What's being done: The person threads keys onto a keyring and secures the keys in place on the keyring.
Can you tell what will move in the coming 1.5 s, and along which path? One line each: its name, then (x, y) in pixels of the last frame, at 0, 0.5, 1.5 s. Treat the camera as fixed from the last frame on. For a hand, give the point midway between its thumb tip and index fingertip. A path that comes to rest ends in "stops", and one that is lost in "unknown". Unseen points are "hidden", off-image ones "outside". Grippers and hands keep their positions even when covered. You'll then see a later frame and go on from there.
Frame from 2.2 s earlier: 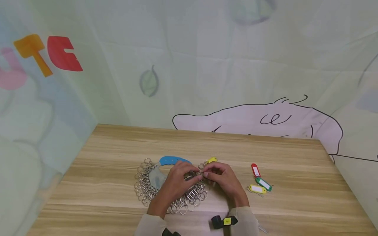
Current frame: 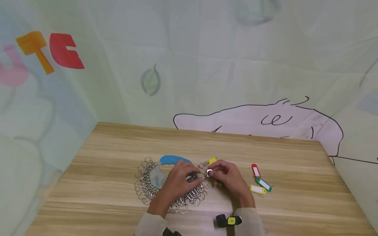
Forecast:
black key tag with key: (210, 172) (216, 168) (217, 167)
right hand: (202, 169) (208, 164) (226, 154)

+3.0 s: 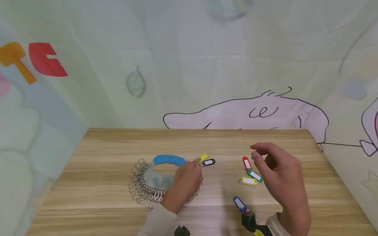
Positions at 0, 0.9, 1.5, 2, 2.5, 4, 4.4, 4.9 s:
yellow key tag with key: (249, 181) (249, 181) (249, 181) (249, 181) hidden (229, 159) (204, 167) (202, 172)
left hand: (192, 175) (186, 166) (183, 165) (185, 168) stops
right hand: (245, 151) (243, 151) (242, 169) (237, 175) (232, 178) (215, 147) (193, 161) (188, 166)

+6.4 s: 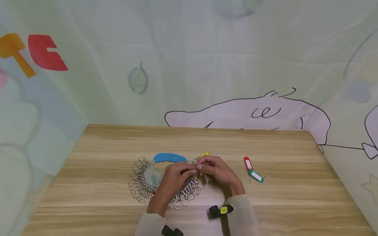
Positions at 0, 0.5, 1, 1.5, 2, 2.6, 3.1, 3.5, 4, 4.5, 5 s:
yellow key tag with key: hidden (207, 174) (207, 173) (207, 173) (207, 174) (208, 175) (207, 175) (207, 174) (207, 172) (207, 165) (208, 166)

